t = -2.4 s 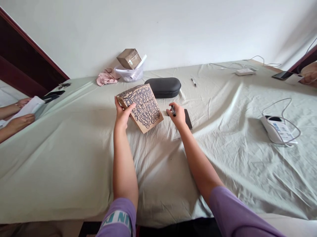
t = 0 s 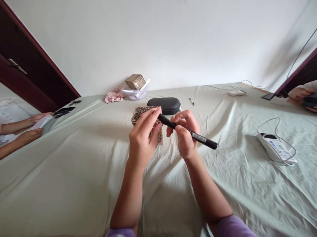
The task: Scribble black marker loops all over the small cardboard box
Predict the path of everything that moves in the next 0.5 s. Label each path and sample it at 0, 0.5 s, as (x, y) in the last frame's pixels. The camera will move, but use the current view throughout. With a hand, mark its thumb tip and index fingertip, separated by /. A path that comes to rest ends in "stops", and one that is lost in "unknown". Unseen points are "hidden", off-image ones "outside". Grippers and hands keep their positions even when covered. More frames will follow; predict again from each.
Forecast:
black marker: (191, 133) (185, 127)

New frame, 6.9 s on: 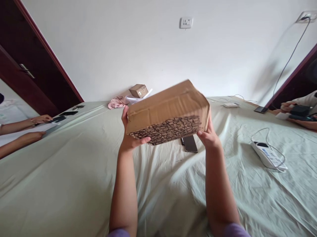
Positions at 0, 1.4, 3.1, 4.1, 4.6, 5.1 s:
scribbled cardboard box: (168, 115) (179, 115) (176, 124) (179, 125) (170, 128) (156, 132)
left hand: (151, 139)/(127, 107) (155, 140)/(162, 119) (168, 154)/(145, 112) (163, 143)/(151, 111) (164, 145)/(145, 109) (154, 138)/(141, 122)
right hand: (196, 133)/(202, 102) (200, 130)/(184, 119) (186, 145)/(179, 126) (186, 150)/(196, 104) (182, 136)/(183, 109) (180, 140)/(180, 134)

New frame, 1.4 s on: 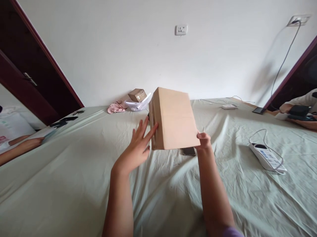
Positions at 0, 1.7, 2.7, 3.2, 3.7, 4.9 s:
scribbled cardboard box: (173, 119) (170, 128) (172, 129) (164, 132) (153, 136) (156, 133)
black marker: (177, 144) (177, 144) (177, 144) (177, 144) (177, 144) (178, 151)
left hand: (150, 144)/(156, 124) (162, 158)/(138, 117) (156, 147)/(145, 116) (157, 149)/(139, 114) (151, 142)/(138, 126) (154, 145)/(146, 134)
right hand: (194, 134)/(180, 122) (180, 148)/(174, 130) (179, 154)/(188, 108) (175, 140)/(176, 113) (178, 143)/(178, 137) (180, 136)/(179, 138)

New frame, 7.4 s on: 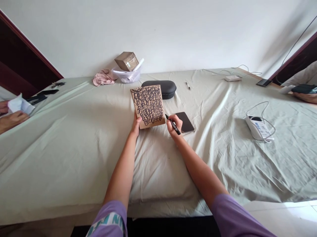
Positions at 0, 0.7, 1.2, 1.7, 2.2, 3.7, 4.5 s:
black marker: (173, 125) (172, 124) (174, 123) (173, 123) (178, 119) (176, 113) (172, 114)
black marker cap: hidden hidden hidden hidden (170, 121) (149, 107) (155, 109)
left hand: (140, 117)/(139, 107) (141, 118)/(139, 107) (142, 118)/(139, 107) (142, 118)/(139, 107) (143, 120)/(133, 108) (143, 103)/(143, 105) (149, 103)/(151, 105)
right hand: (167, 121)/(168, 121) (166, 121)/(167, 122) (168, 119)/(170, 120) (167, 119)/(169, 120) (173, 114)/(171, 114) (173, 108)/(171, 111) (164, 108)/(164, 110)

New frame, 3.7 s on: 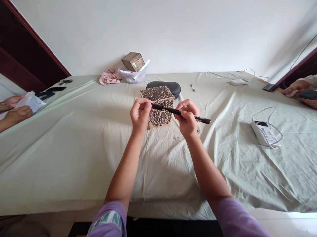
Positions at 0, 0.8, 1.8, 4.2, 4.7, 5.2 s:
scribbled cardboard box: (158, 107) (158, 107) (157, 107) (160, 103) (153, 106) (148, 104)
black marker: (182, 114) (178, 114) (174, 120) (175, 124) stops
black marker cap: (157, 107) (161, 109) hidden hidden hidden (171, 119)
black smartphone: (191, 125) (191, 125) (191, 125) (152, 121) (175, 122) (189, 122)
left hand: (151, 103)/(150, 104) (157, 103)/(157, 105) (156, 125)/(143, 108) (144, 123)/(141, 115) (155, 124)/(141, 108) (155, 122)/(149, 112)
right hand: (180, 109)/(178, 111) (171, 108)/(170, 111) (175, 122)/(171, 118) (157, 110)/(145, 113) unknown

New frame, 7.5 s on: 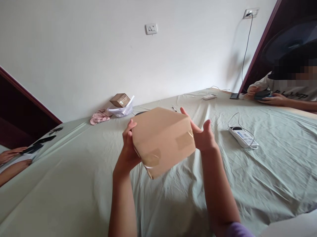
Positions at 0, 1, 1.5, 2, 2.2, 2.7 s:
scribbled cardboard box: (162, 140) (146, 137) (147, 146) (160, 132) (154, 133) (149, 132)
right hand: (203, 121)/(177, 110) (176, 144)/(175, 107) (165, 135)/(157, 120) (174, 143)/(176, 107) (167, 150)/(170, 110) (161, 145)/(157, 125)

